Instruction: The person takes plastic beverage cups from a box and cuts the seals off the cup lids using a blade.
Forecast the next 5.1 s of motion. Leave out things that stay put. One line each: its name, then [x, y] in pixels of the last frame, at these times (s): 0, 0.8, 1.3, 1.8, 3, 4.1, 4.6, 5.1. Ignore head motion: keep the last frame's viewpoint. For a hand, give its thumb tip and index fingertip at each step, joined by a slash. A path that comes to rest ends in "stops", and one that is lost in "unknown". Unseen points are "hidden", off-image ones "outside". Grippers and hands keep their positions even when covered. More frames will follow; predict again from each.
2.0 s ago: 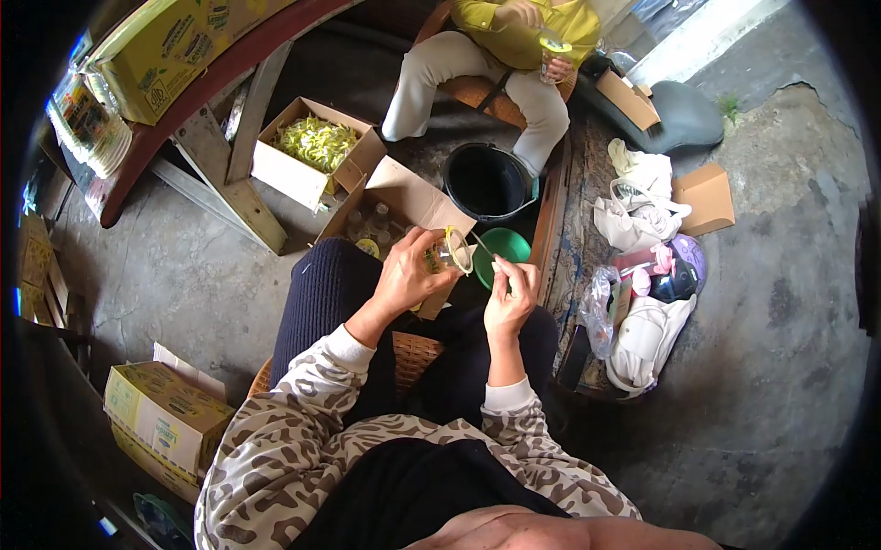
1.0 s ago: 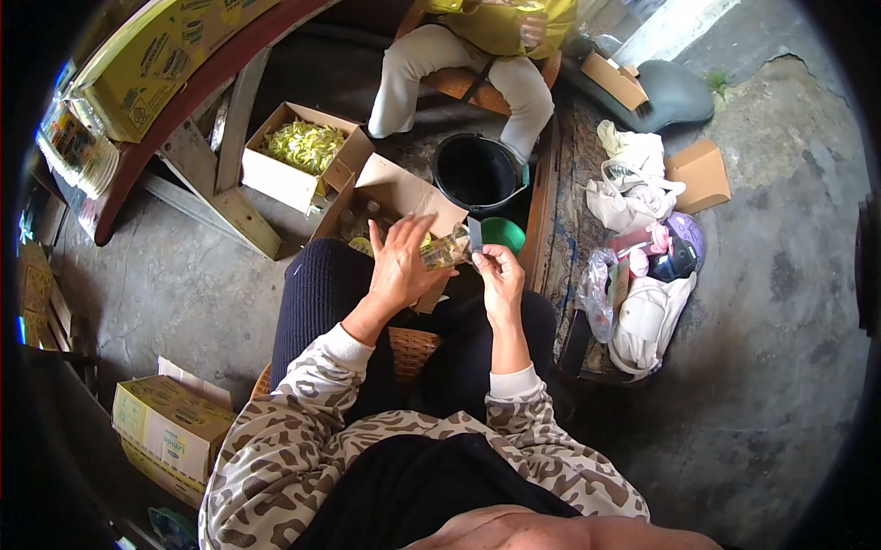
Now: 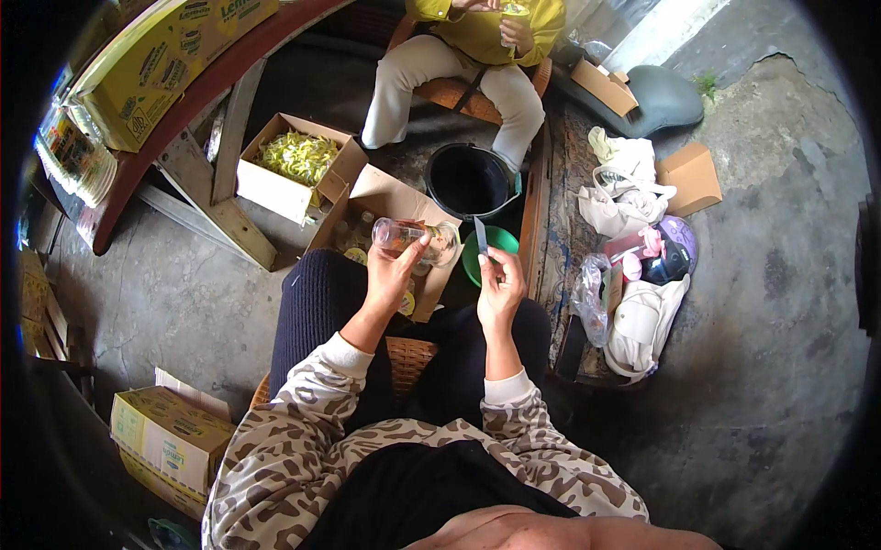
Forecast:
clear plastic cup with yellow rim: [414, 241] [403, 239] [395, 234] [409, 236] [420, 242] [442, 239] [424, 244] [418, 241]
flat metal blade: [482, 238] [445, 242] [438, 250] [444, 234] [449, 258] [467, 237] [476, 233] [452, 244]
left hand: [426, 238]/[419, 225] [416, 234]/[405, 233] [407, 223]/[395, 220] [415, 224]/[402, 216] [419, 226]/[412, 220] [427, 231]/[419, 210] [414, 244]/[420, 236] [409, 239]/[414, 228]
right hand: [483, 258]/[488, 250] [459, 266]/[455, 254] [448, 266]/[445, 256] [450, 257]/[451, 246] [450, 266]/[449, 255] [465, 254]/[470, 248] [475, 253]/[478, 248] [463, 262]/[463, 253]

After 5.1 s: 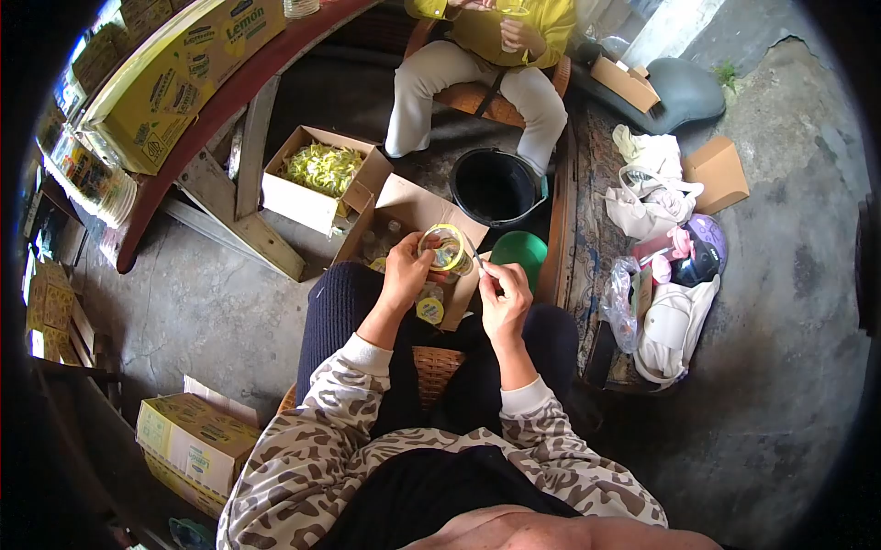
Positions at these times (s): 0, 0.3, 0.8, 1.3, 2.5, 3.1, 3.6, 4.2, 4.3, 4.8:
clear plastic cup with yellow rim: [442, 252] [443, 255] [447, 257] [446, 251] [428, 233] [441, 238] [436, 237] [421, 241] stops
flat metal blade: [475, 254] [470, 257] [471, 256] [490, 245] [449, 261] [480, 247] [481, 250] [486, 245] [472, 249] [460, 255]
left hand: [433, 250]/[437, 238] [433, 252]/[439, 242] [434, 257]/[443, 252] [438, 250]/[439, 236] [437, 243]/[374, 206] [465, 259]/[399, 206] [456, 250]/[371, 214] [446, 242]/[432, 221] [444, 242]/[431, 224] [436, 240]/[420, 228]
right hand: [487, 272]/[487, 263] [484, 273]/[483, 266] [481, 272]/[482, 267] [486, 267]/[490, 261] [451, 281]/[455, 276] [472, 269]/[476, 260] [471, 271]/[475, 264] [486, 264]/[492, 256] [481, 269]/[484, 260] [471, 277]/[471, 268]

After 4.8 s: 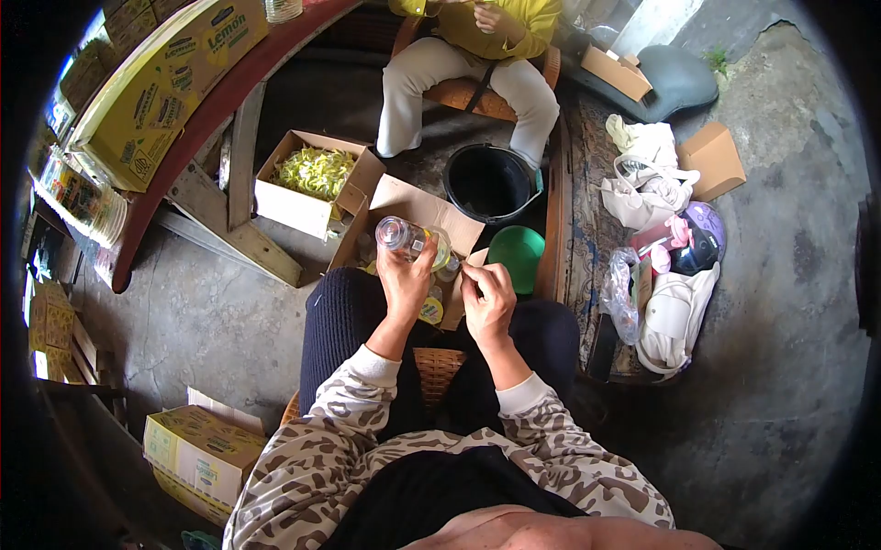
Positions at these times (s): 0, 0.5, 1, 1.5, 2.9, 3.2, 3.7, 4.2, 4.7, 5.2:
clear plastic cup with yellow rim: [412, 241] [409, 240] [426, 249] [409, 237] [413, 237] [422, 245] [417, 241] [419, 242] [432, 252] [461, 251]
flat metal blade: [456, 256] [453, 252] [464, 255] [454, 258] [455, 258] [458, 249] [453, 256] [477, 241] [479, 249] [491, 242]
left hand: [431, 241]/[414, 230] [431, 239]/[413, 233] [441, 249]/[425, 239] [426, 239]/[411, 226] [429, 236]/[414, 229] [439, 248]/[425, 233] [431, 240]/[417, 229] [432, 235]/[424, 227] [423, 226]/[443, 238] [439, 235]/[440, 232]
right hand: [468, 277]/[468, 268] [465, 276]/[462, 266] [468, 264]/[468, 256] [465, 275]/[463, 267] [465, 276]/[462, 269] [466, 272]/[468, 263] [468, 273]/[467, 266] [474, 265]/[476, 256] [466, 267]/[472, 262] [477, 263]/[484, 258]

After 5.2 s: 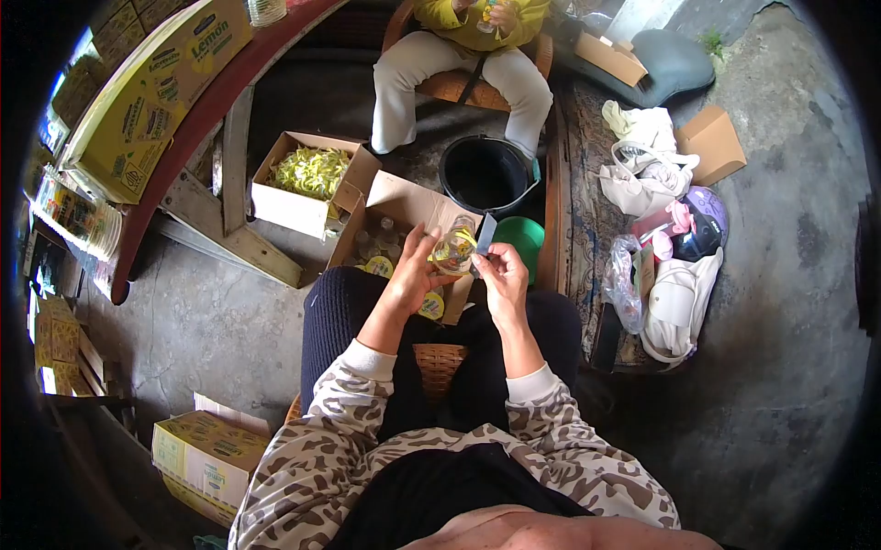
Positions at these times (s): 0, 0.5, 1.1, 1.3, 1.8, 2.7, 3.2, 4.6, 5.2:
clear plastic cup with yellow rim: [456, 245] [450, 230] [433, 202] [431, 201] [435, 199] [432, 177] [446, 177] [440, 185] [429, 175]
flat metal blade: [486, 235] [480, 207] [479, 190] [474, 190] [464, 192] [464, 196] [480, 203] [473, 198] [462, 201]
left hand: [432, 230]/[435, 227] [444, 224]/[449, 206] [429, 193]/[434, 187] [434, 190]/[438, 188] [432, 192]/[439, 190] [431, 198]/[440, 177] [441, 223]/[456, 195] [435, 205]/[445, 178] [432, 214]/[443, 178]
right hand: [473, 256]/[480, 251] [470, 230]/[475, 226] [477, 207]/[479, 204] [476, 206]/[479, 200] [478, 211]/[478, 202] [478, 212]/[475, 204] [482, 218]/[478, 206] [482, 211]/[479, 201] [469, 223]/[468, 205]

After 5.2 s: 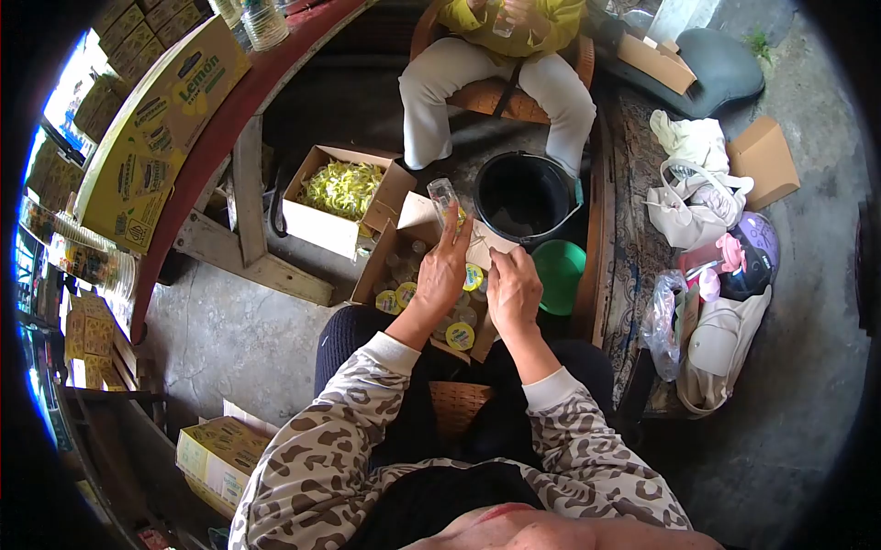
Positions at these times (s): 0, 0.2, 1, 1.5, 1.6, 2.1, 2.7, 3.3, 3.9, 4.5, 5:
clear plastic cup with yellow rim: [452, 213] [451, 216] [459, 227] [468, 246] [466, 243] [467, 246] [467, 247] [462, 234] [470, 249] [464, 231] [466, 252]
flat metal blade: [486, 245] [487, 247] [491, 255] [504, 239] [501, 237] [498, 238] [480, 239] [495, 238] [507, 226] [505, 228] [500, 237]
left hand: [455, 256]/[466, 217] [459, 261]/[469, 223] [472, 267]/[478, 236] [455, 240]/[453, 225] [457, 239]/[462, 232] [460, 234]/[467, 240] [452, 231]/[462, 242] [457, 227]/[458, 228] [478, 243]/[475, 233] [473, 250]/[458, 217] [469, 248]/[475, 230]
right hand: [493, 269]/[493, 250] [497, 267]/[494, 253] [498, 269]/[499, 264] [512, 258]/[513, 252] [509, 257]/[510, 250] [508, 256]/[509, 247] [502, 260]/[498, 246] [503, 256]/[505, 248] [515, 249]/[521, 242] [525, 247]/[526, 243] [507, 254]/[508, 248]

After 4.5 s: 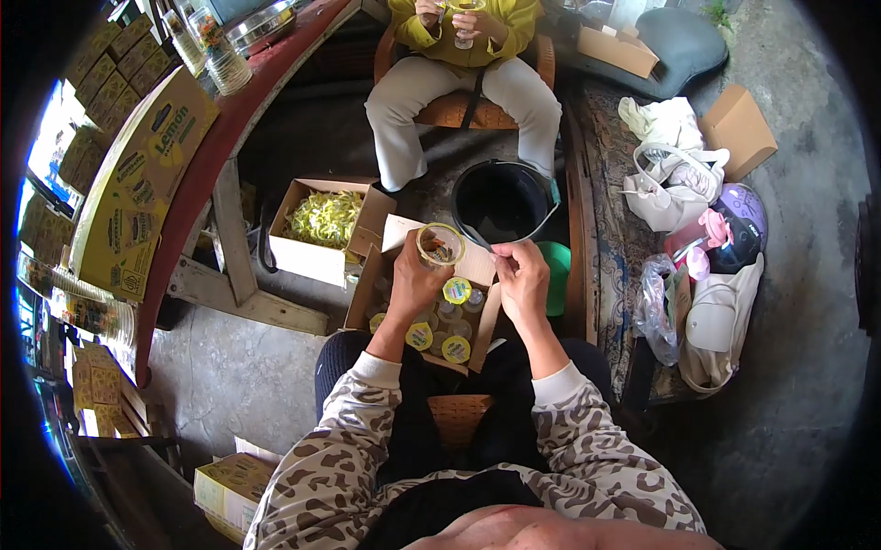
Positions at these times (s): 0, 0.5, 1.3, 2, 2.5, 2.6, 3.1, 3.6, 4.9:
clear plastic cup with yellow rim: [439, 247] [443, 267] [439, 276] [138, 348] hidden hidden [76, 324] [62, 343] [71, 309]
flat metal blade: [478, 239] [475, 248] [480, 243] [497, 246] [493, 251] [495, 252] [491, 252] [490, 254] [478, 253]
left hand: [450, 264]/[431, 234] [445, 263]/[450, 245] [423, 247]/[456, 248] [169, 325]/[133, 300] unknown
right hand: [500, 255]/[500, 251] [483, 264]/[484, 258] [489, 262]/[491, 254] [502, 258]/[502, 249] [499, 263]/[499, 255] [500, 263]/[501, 255] [498, 263]/[499, 257] [495, 265]/[496, 258] [491, 269]/[492, 259]

